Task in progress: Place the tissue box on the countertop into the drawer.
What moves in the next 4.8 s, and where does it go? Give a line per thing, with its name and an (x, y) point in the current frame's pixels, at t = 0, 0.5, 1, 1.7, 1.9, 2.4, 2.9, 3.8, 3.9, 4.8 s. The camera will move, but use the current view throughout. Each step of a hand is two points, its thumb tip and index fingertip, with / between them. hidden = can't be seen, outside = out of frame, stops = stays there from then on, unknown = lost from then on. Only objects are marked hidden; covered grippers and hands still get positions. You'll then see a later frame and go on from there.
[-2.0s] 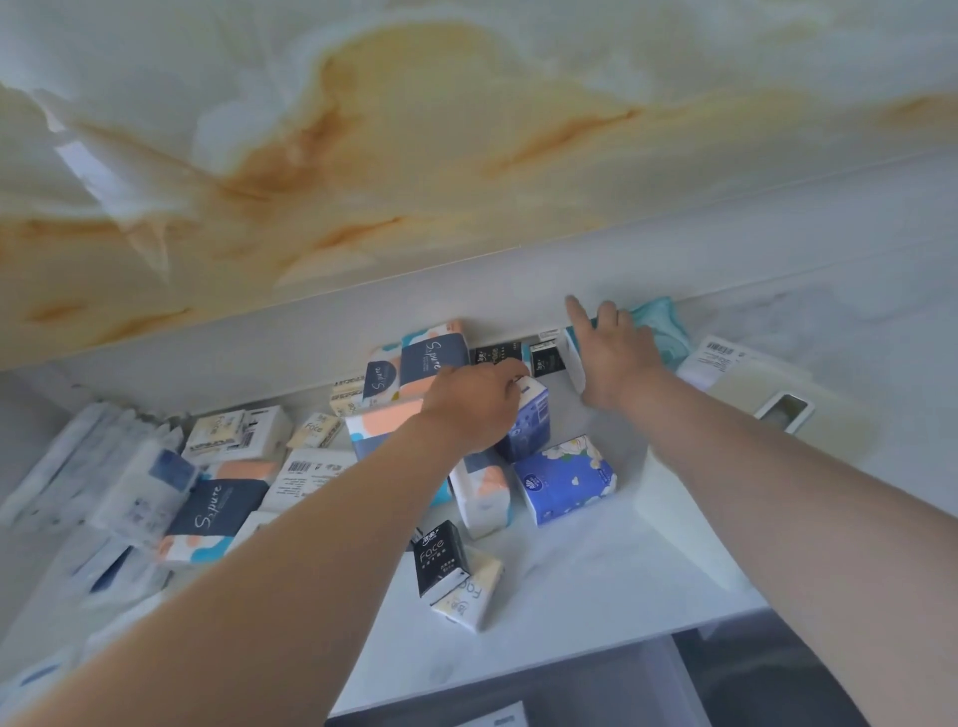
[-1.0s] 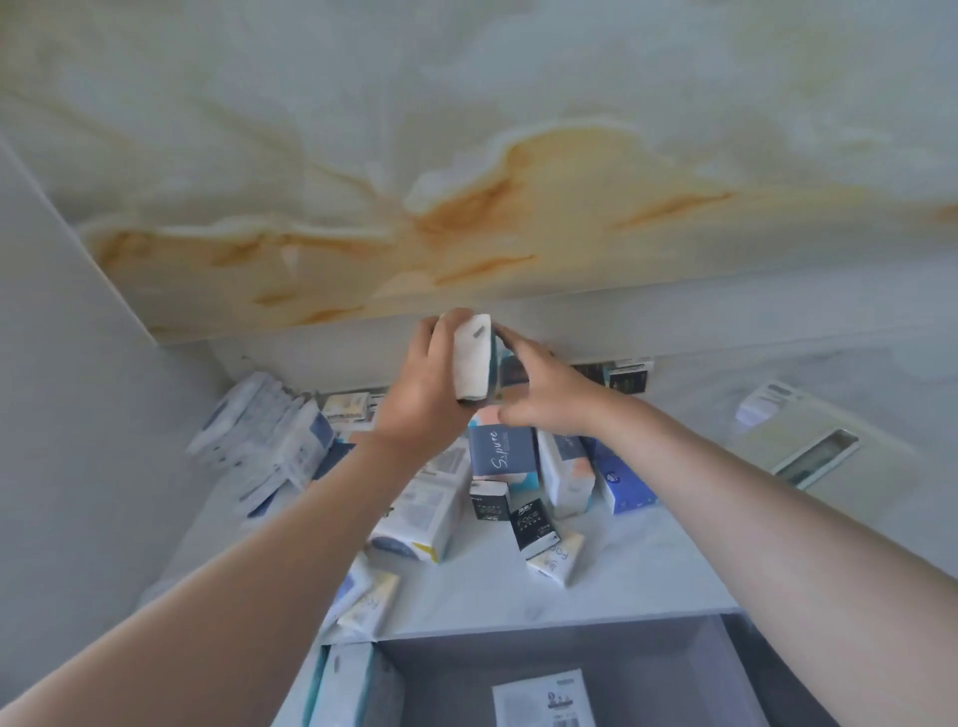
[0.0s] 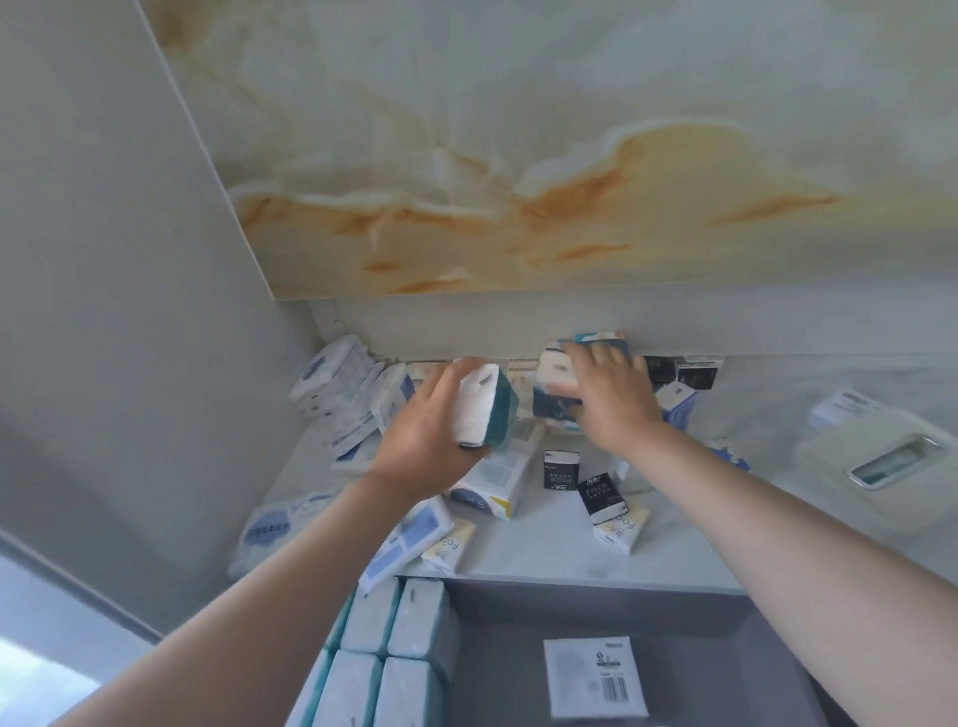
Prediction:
teal and white tissue pack: (486, 406) (397, 592) outside outside (476, 705) outside outside stops
navy and peach Sipure tissue pack: (558, 387) (499, 580) (486, 706) (471, 710) (466, 711) (452, 715) (452, 715) (476, 628) (484, 627) (480, 615)
navy and peach Sipure tissue pack: (594, 678) (594, 678) (594, 678) (594, 678) (594, 678) (594, 678) (594, 678) (594, 678) (594, 678) outside
left hand: (492, 443)/(481, 361) (374, 620)/(368, 508) outside/(372, 618) outside/(426, 611) outside/(424, 706) outside/(412, 684) outside/(420, 681) (448, 694)/(464, 627) (462, 691)/(477, 629) outside/(520, 679)
right hand: (571, 408)/(568, 346) (483, 562)/(503, 499) (473, 716)/(508, 643) (459, 719)/(418, 632) (509, 708)/(459, 649) outside outside (506, 658)/(489, 593) (515, 669)/(499, 595) outside/(577, 706)

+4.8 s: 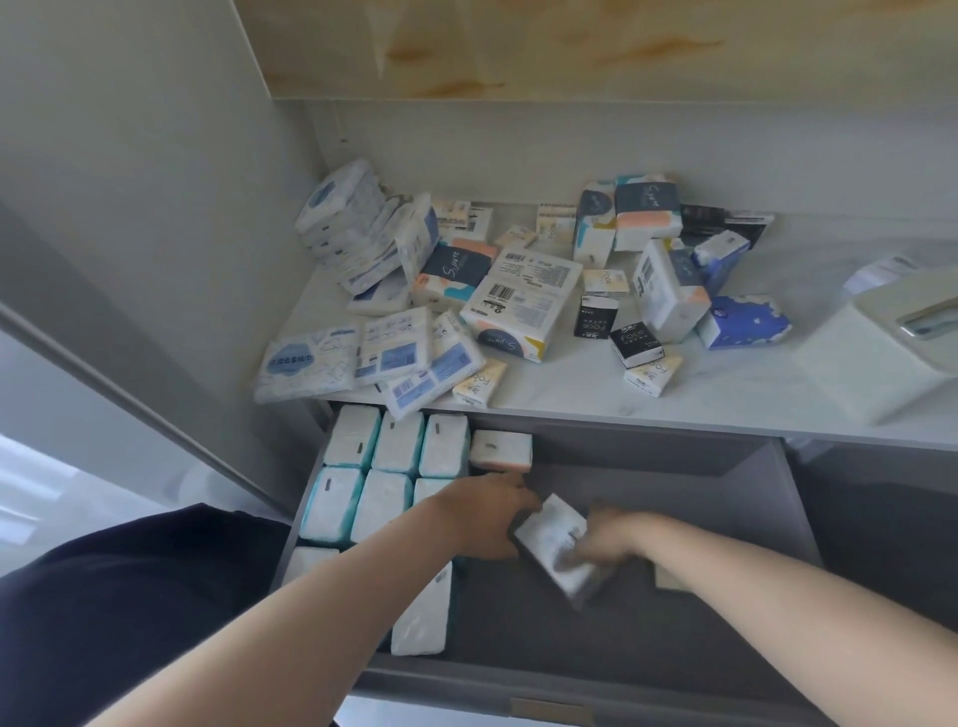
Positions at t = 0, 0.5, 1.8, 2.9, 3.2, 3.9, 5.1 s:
navy and peach Sipure tissue pack: (560, 546) (520, 496) (500, 482) stops
navy and peach Sipure tissue pack: (521, 301) (521, 301) (516, 274) (405, 232) (371, 233) (389, 254) (471, 466)
navy and peach Sipure tissue pack: (455, 270) (455, 270) (455, 270) (460, 275) (441, 275) (475, 255) (495, 536)
left hand: (517, 548)/(543, 497) (479, 498)/(507, 460) (495, 342)/(500, 271) (402, 258)/(369, 191) (366, 256)/(328, 195) (387, 288)/(366, 231) (446, 490)/(467, 423)
right hand: (547, 562)/(585, 522) (534, 517)/(534, 513) (497, 293)/(521, 265) (469, 288)/(468, 250) (450, 307)/(450, 261) (474, 287)/(484, 223) (511, 535)/(522, 536)

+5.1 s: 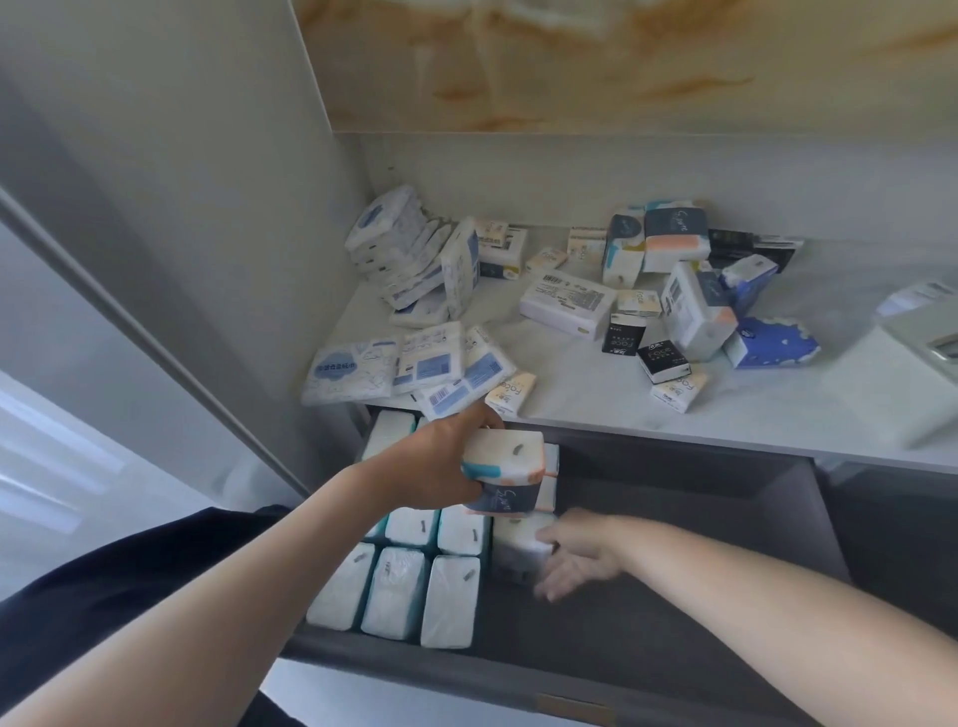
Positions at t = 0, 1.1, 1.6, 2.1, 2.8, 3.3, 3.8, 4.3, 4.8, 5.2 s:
navy and peach Sipure tissue pack: (503, 469) (525, 578) (526, 569) stops
navy and peach Sipure tissue pack: (521, 543) (537, 531) stops
navy and peach Sipure tissue pack: (675, 235) (675, 235) (675, 235) (675, 235) (659, 227) (645, 199) (572, 277) (563, 568) (509, 608) (527, 619)
navy and peach Sipure tissue pack: (624, 246) (624, 246) (624, 246) (624, 246) (615, 220) (589, 216) (493, 308) (478, 428) (488, 494) (489, 523)
left hand: (479, 491)/(500, 429) (516, 595)/(531, 510) (519, 550)/(536, 494) (601, 316)/(605, 311) (626, 242)/(630, 231) (593, 220)/(574, 196) (481, 292)/(460, 267) (461, 418)/(454, 379) (477, 479)/(481, 441) (486, 503)/(492, 471)
right hand: (537, 542)/(547, 545) (531, 592)/(538, 570) (548, 544)/(555, 539) (659, 296)/(638, 303) (653, 246)/(664, 226) (652, 219)/(677, 177) (598, 303)/(606, 254) (564, 542)/(542, 506) (512, 637)/(509, 598) (505, 593)/(523, 569)

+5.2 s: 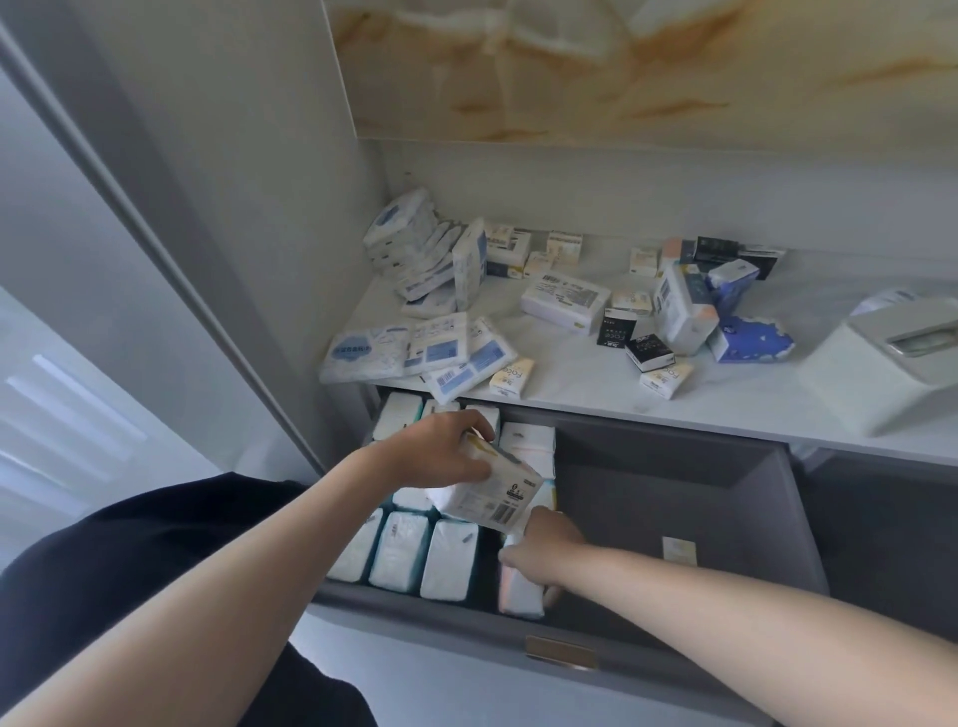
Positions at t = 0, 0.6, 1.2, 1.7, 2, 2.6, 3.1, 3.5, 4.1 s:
navy and peach Sipure tissue pack: (521, 582) (486, 577) stops
navy and peach Sipure tissue pack: (489, 486) (538, 474) (560, 587) (526, 585) stops
navy and peach Sipure tissue pack: (686, 307) (686, 307) (686, 307) (686, 307) (686, 307) (686, 307) (686, 307) (689, 297) (653, 244)
left hand: (487, 467)/(493, 440) (511, 452)/(518, 444) (498, 566)/(527, 500) (492, 556)/(528, 479) (501, 549)/(522, 464) (495, 549)/(522, 467) (554, 448)/(557, 442) (659, 314)/(665, 300) (650, 314)/(666, 220)
right hand: (502, 555)/(518, 537) (553, 490)/(540, 468) (530, 582)/(553, 574) (528, 572)/(539, 563) (552, 552)/(521, 546) (542, 562)/(545, 557) (586, 436)/(563, 437) (687, 312)/(714, 295) (661, 239)/(679, 231)

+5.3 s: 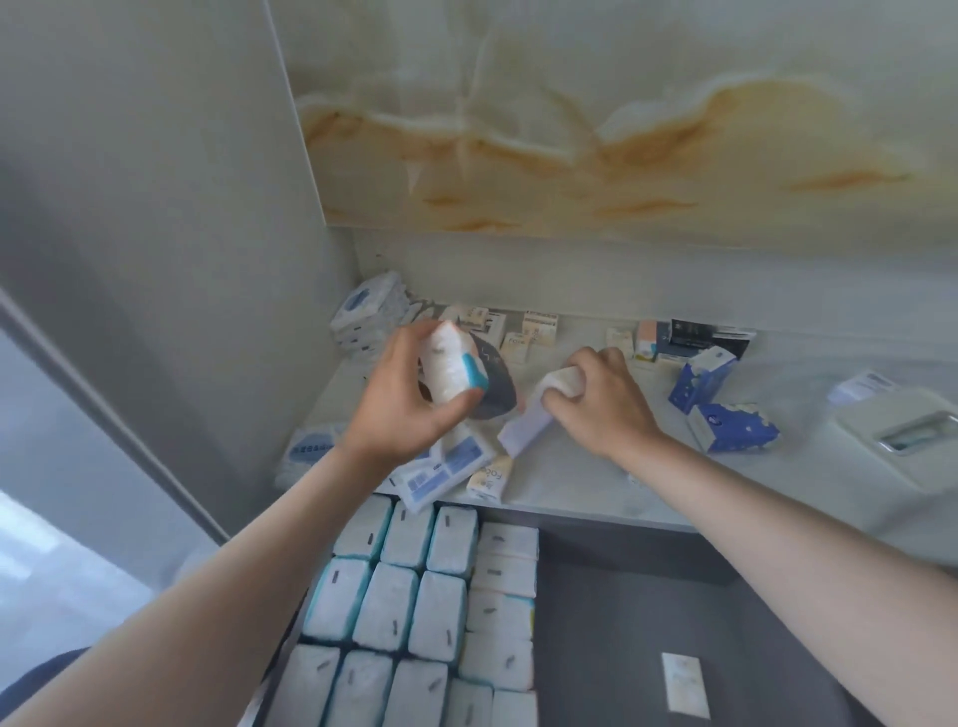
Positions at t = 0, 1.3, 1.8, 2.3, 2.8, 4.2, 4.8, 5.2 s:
navy and peach Sipure tissue pack: (467, 373) (584, 591) (578, 586) (557, 573) (554, 567) (555, 558) stops
white and lavender tissue pack: (539, 409) (657, 708) stops
slim navy and white tissue pack: (653, 340) (653, 340) (653, 340) (653, 340) (653, 340) (622, 340) (573, 345) (494, 340)
small black pocket tissue pack: (690, 333) (690, 333) (690, 333) (690, 333) (690, 333) (643, 338) (593, 346) (585, 354)
left hand: (477, 385)/(443, 325) (582, 620)/(587, 545) (551, 594)/(575, 552) (539, 591)/(556, 556) (545, 583)/(556, 546) (638, 360)/(608, 317) (585, 363)/(549, 316) (496, 343)/(468, 283)
right hand: (545, 394)/(562, 373) (616, 647)/(597, 601) (585, 616)/(592, 563) (593, 573)/(590, 562) (586, 581)/(576, 566) (657, 340)/(644, 320) (603, 346)/(592, 333) (541, 366)/(530, 342)

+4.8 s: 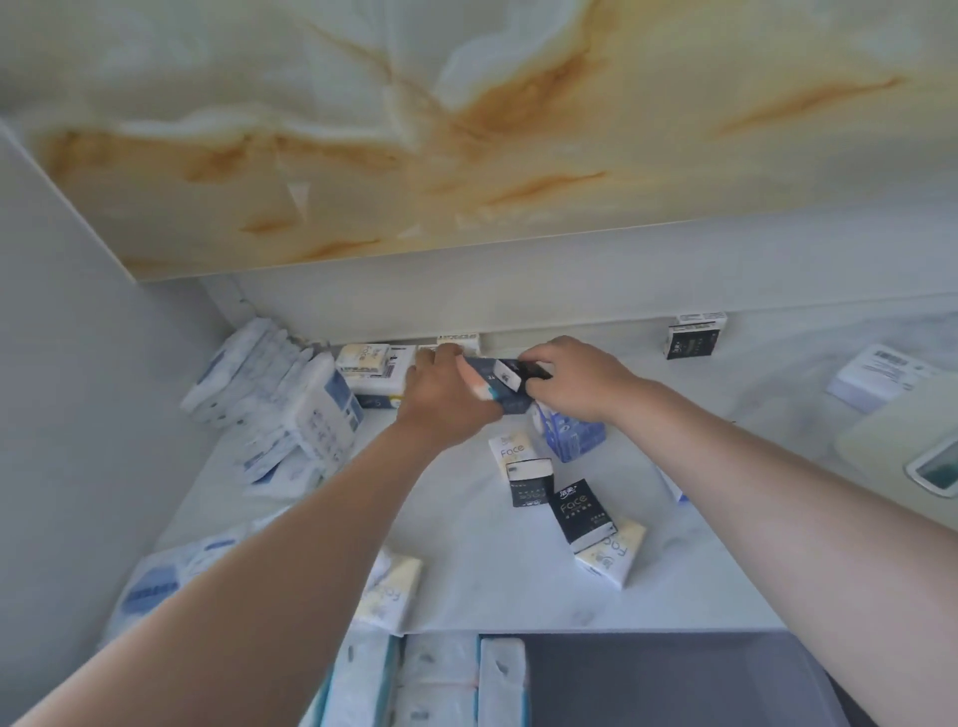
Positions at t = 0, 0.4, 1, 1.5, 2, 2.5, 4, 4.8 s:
slim navy and white tissue pack: (491, 382) (359, 411) (287, 414) (293, 406) (317, 583) outside outside outside
slim navy and white tissue pack: (380, 376) (380, 376) (366, 379) (377, 375) (430, 542) outside hidden outside
small black pocket tissue pack: (521, 375) (512, 387) (499, 405) (488, 419) stops
left hand: (507, 406)/(457, 348) (362, 415)/(315, 337) (305, 431)/(273, 347) (316, 425)/(272, 335) (343, 602)/(314, 463) outside/(413, 657) outside outside
right hand: (526, 380)/(514, 362) (445, 424)/(434, 388) (373, 408)/(388, 357) (382, 402)/(379, 346) (436, 570)/(404, 485) outside outside outside

